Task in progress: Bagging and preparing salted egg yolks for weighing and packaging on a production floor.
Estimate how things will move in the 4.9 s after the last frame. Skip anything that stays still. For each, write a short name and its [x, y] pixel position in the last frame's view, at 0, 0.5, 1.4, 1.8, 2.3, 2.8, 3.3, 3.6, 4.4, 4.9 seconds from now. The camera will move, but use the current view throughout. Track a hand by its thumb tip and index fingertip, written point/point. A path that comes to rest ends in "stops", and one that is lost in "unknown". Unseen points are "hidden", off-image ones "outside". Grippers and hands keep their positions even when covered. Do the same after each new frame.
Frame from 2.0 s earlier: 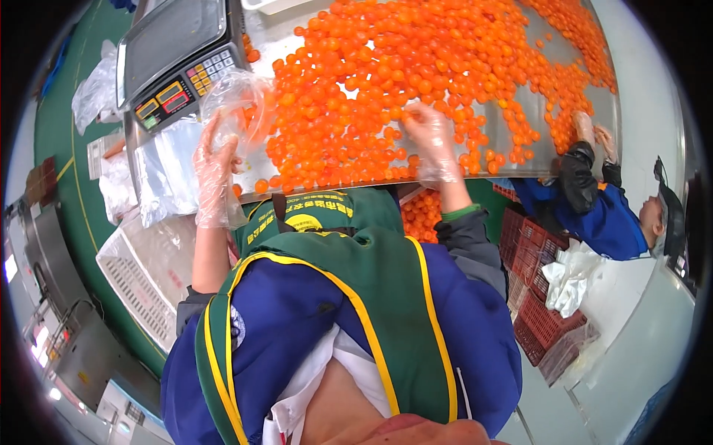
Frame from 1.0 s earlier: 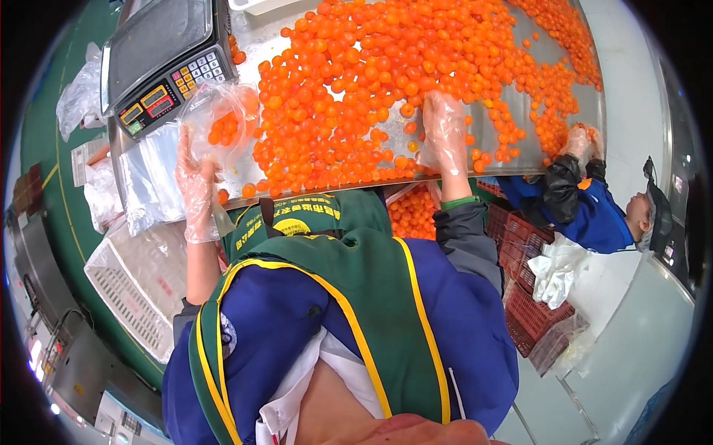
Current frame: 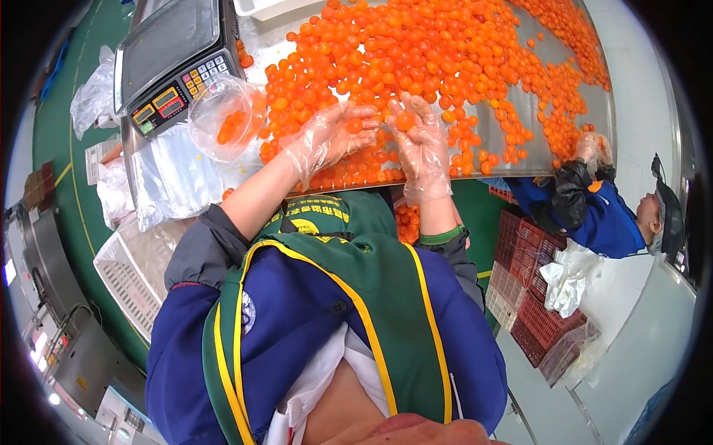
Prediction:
clear plastic bag of egg yolks: [227, 118] [227, 118] [227, 118] [227, 118] [227, 118] [236, 115] [242, 118] [243, 113] [231, 119] [241, 118]
small handful of orange egg yolks: [356, 125] [357, 121] [327, 127] [341, 131] [229, 117] hidden hidden hidden hidden hidden
small handful of orange egg yolks: hidden hidden hidden hidden hidden hidden [446, 124] [435, 114] [370, 133] [197, 101]
left hand: [348, 100]/[371, 110] [346, 101]/[362, 109] [334, 112]/[341, 117] [348, 113]/[359, 122] [242, 109]/[247, 103] [222, 109]/[217, 98] [235, 108]/[209, 70] [240, 127]/[228, 110] [369, 111]/[381, 126] [211, 99]/[209, 99]
right hand: [409, 130]/[414, 100] [471, 145]/[467, 134] [450, 124]/[456, 124] [391, 112]/[393, 110] [465, 127]/[471, 133] [460, 116]/[464, 118] [452, 112]/[447, 111] [429, 107]/[435, 108] [415, 127]/[405, 115] [489, 164]/[491, 164]

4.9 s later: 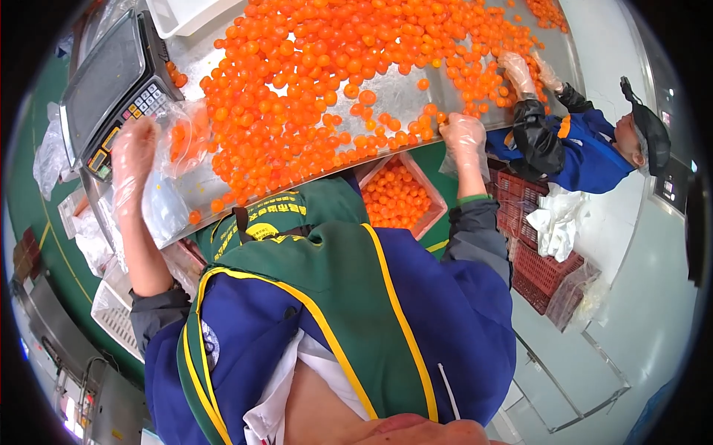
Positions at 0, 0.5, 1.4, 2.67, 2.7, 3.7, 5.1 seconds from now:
small handful of orange egg yolks: [442, 118] [417, 116] [365, 95] [166, 140] [169, 140] hidden hidden
orange egg yolk: hidden hidden hidden [397, 97] [399, 98] [330, 116] hidden
left hand: [152, 128]/[151, 128] [179, 138]/[159, 105] [316, 113]/[323, 117] [162, 136]/[153, 122] [158, 138]/[150, 125] [323, 100]/[340, 111] [148, 128]/[143, 145]
right hand: [450, 125]/[453, 124] [418, 125]/[419, 113] [388, 90]/[368, 79] [393, 101]/[400, 99] [395, 103]/[400, 101] [353, 105]/[351, 99] [200, 96]/[193, 87]

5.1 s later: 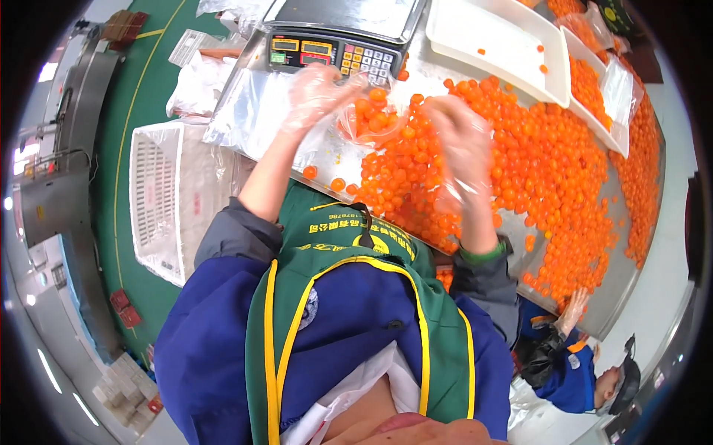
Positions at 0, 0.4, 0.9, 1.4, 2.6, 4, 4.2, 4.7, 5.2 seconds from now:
small handful of orange egg yolks: hidden hidden hidden hidden hidden hidden [502, 200] [490, 202] [435, 184]
left hand: [362, 80]/[338, 82] [349, 96]/[340, 93] [390, 117]/[392, 119] [403, 134]/[403, 134] [307, 100]/[316, 78] [224, 179]/[221, 180] [229, 178]/[227, 168] [460, 190]/[456, 199] [457, 177]/[453, 180]
right hand: [434, 117]/[433, 104] [379, 94]/[377, 90] [416, 129]/[409, 115] [418, 144]/[423, 134] [499, 172]/[501, 175] [502, 194]/[510, 196] [502, 200]/[502, 194] [504, 217]/[504, 198] [511, 207]/[516, 208]

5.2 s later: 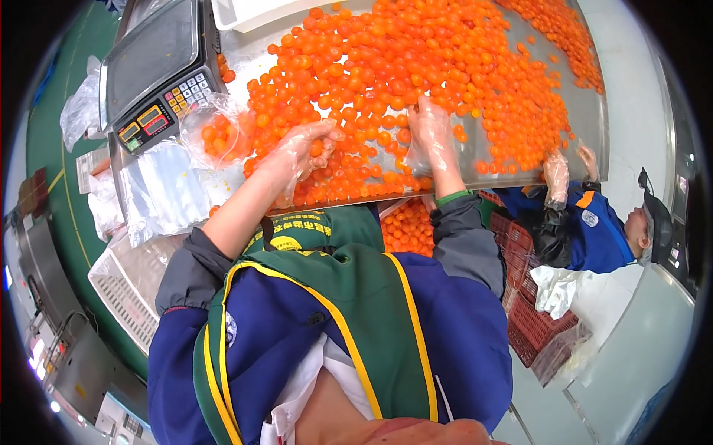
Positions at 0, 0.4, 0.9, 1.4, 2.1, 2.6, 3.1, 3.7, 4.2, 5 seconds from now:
clear plastic bag of egg yolks: [218, 132] [218, 132] [218, 132] [218, 132] [218, 132] [217, 137] [218, 135] [224, 136] [218, 138] [200, 151]
small handful of orange egg yolks: [317, 146] [322, 151] [325, 154] [320, 142] [199, 117] hidden hidden hidden hidden hidden
orange egg yolk: hidden hidden [402, 108] [332, 129] hidden hidden hidden hidden hidden hidden
small handful of orange egg yolks: hidden hidden hidden hidden hidden [392, 129] [392, 128] [227, 121] hidden hidden
left hand: [332, 125]/[333, 130] [338, 128]/[339, 139] [340, 132]/[345, 139] [317, 112]/[346, 118] [197, 102]/[204, 97] [182, 121]/[186, 112] [195, 146]/[190, 134] [208, 159]/[198, 132] [207, 132]/[205, 124] [167, 158]/[159, 144]
right hand: [417, 110]/[423, 107] [395, 109]/[398, 99] [413, 113]/[396, 98] [359, 122]/[346, 108] [443, 143]/[443, 136] [392, 129]/[390, 122] [393, 122]/[385, 110] [245, 108]/[237, 89] [231, 153]/[242, 147] [264, 137]/[252, 128]

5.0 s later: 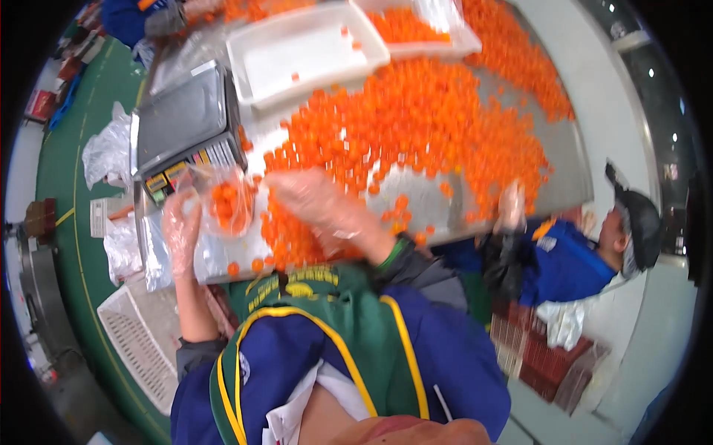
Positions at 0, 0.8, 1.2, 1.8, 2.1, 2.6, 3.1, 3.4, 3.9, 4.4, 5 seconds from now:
clear plastic bag of egg yolks: [225, 202] [242, 196] [242, 196] [235, 200] [238, 193] [235, 196] [218, 196] [227, 199] [227, 201] [225, 199] [217, 193]
small handful of orange egg yolks: hidden [387, 181] [391, 191] [394, 190] [368, 179] hidden hidden hidden hidden hidden hidden
small handful of orange egg yolks: hidden hidden hidden hidden hidden hidden hidden [374, 163] [381, 178] [249, 168] hidden
left hand: [195, 203]/[189, 189] [313, 211]/[319, 197] [211, 213]/[211, 192] [211, 226]/[203, 198] [219, 214]/[211, 183] [211, 226]/[197, 188] [176, 215]/[169, 185] [186, 209]/[180, 184] [192, 233]/[189, 212] [221, 218]/[201, 200] [190, 206]/[171, 179]
right hand: [287, 192]/[277, 184] [388, 188]/[391, 184] [393, 182]/[383, 173] [391, 178]/[380, 170] [370, 170]/[358, 160] [375, 147]/[374, 140] [410, 173]/[416, 169] [377, 161]/[380, 158] [386, 177]/[390, 179] [252, 170]/[248, 159] [367, 192]/[364, 185]

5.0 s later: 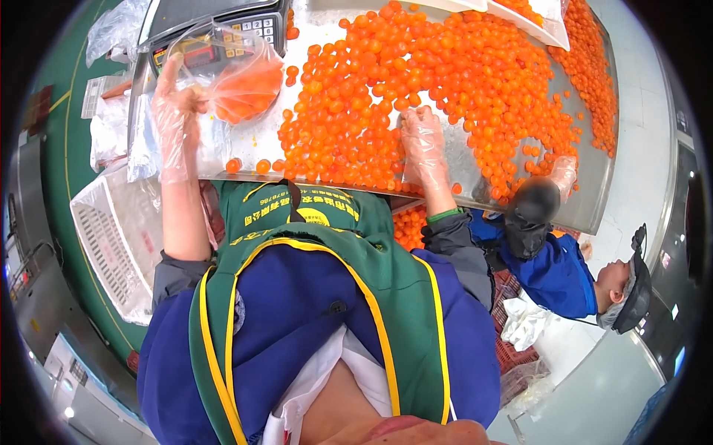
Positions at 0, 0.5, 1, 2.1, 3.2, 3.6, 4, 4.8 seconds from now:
clear plastic bag of egg yolks: [236, 83] [239, 88] [243, 86] [244, 87] [244, 87] [246, 89] [247, 88] [248, 72]
small handful of orange egg yolks: [410, 115] [418, 105] [406, 111] [434, 104] [348, 129] [191, 84] hidden hidden
left hand: [198, 95]/[182, 60] [209, 118]/[192, 80] [217, 121]/[197, 82] [174, 129]/[153, 86] [355, 105]/[371, 112] [195, 90]/[205, 82] [223, 82]/[223, 48] [265, 89]/[274, 81]
right hand: [406, 124]/[404, 116] [417, 101]/[418, 95] [403, 110]/[397, 94] [435, 103]/[438, 102] [413, 107]/[410, 97] [458, 109]/[461, 111] [433, 95]/[433, 95] [475, 120]/[475, 118]

